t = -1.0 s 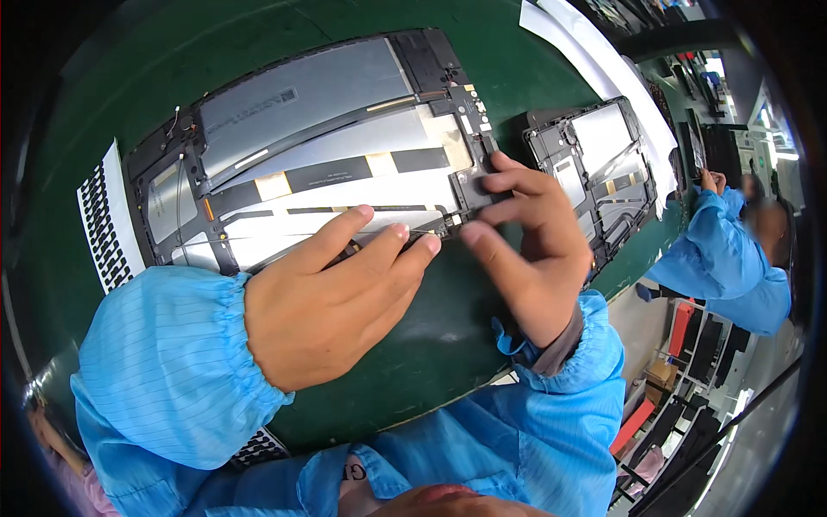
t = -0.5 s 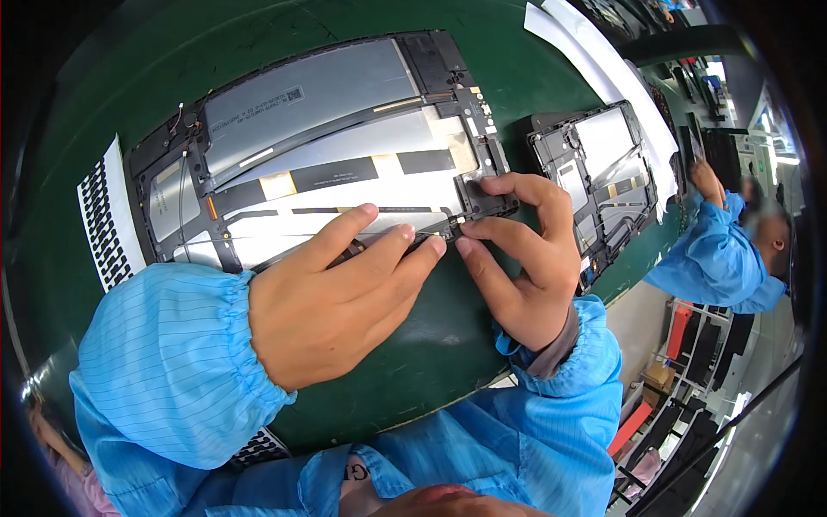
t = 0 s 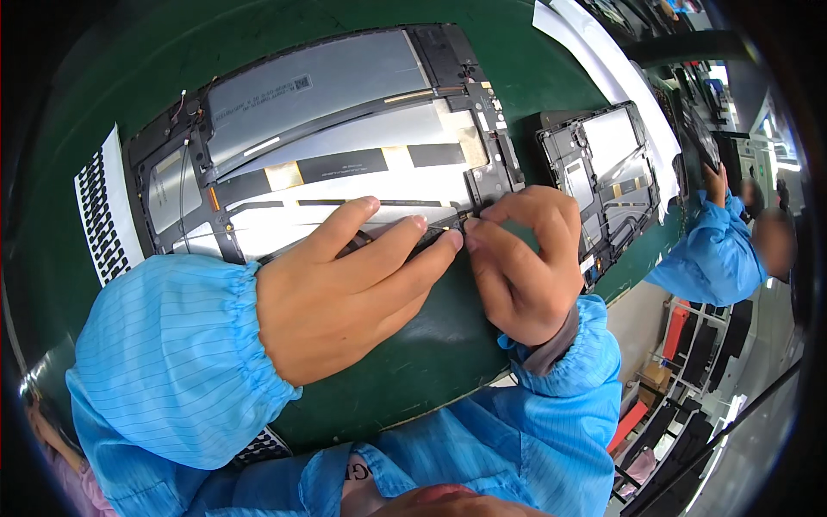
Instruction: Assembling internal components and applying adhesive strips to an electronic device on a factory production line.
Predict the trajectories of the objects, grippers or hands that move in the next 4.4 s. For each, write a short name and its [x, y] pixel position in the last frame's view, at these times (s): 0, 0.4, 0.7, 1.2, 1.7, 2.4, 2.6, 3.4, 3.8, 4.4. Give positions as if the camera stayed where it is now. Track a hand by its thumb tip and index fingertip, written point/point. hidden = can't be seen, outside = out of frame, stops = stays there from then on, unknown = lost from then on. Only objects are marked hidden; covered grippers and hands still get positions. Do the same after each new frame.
open black laptop chassis with silver panels: [329, 155] [321, 133] [326, 126] [368, 45] outside [116, 38] stops
open black laptop chassis with silver panels: hidden hidden outside outside outside outside outside outside [147, 129] [395, 178]
left hand: [386, 298]/[409, 268] [367, 301]/[426, 248] [188, 343]/[141, 280] [197, 327]/[145, 263] [208, 337]/[165, 274] outside outside unknown
right hand: [484, 248]/[480, 227] [477, 227]/[480, 215] [490, 169]/[510, 123] [516, 70]/[486, 62] [164, 27]/[169, 26] outside/[594, 5] [573, 8]/[576, 6] outside outside [519, 66]/[499, 62]

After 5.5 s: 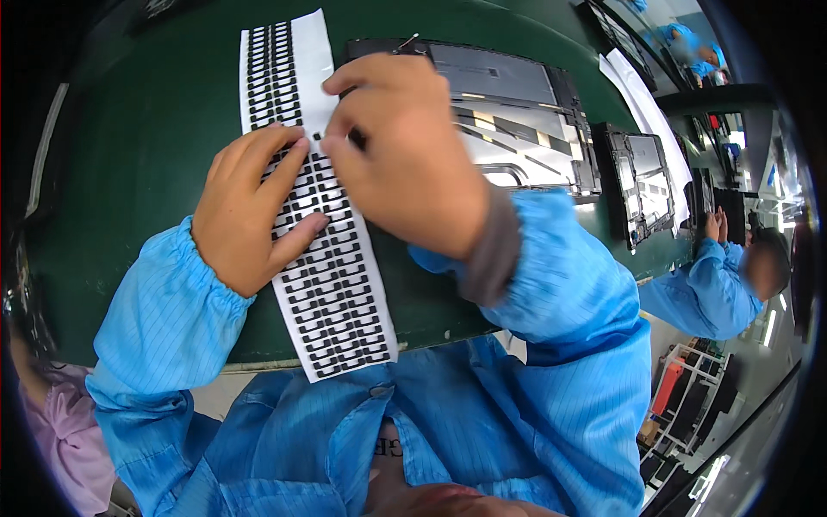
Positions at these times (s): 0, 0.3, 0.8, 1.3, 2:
open black laptop chassis with silver panels: [485, 123] [485, 123] [458, 123] stops
left hand: [299, 218]/[299, 148] [296, 235]/[322, 162] [395, 251]/[417, 226] [400, 260]/[424, 228] [416, 255]/[442, 230]
right hand: [345, 137]/[348, 129] [560, 190]/[554, 190] [497, 216]/[501, 208] [496, 218]/[502, 206] [496, 228]/[502, 205]

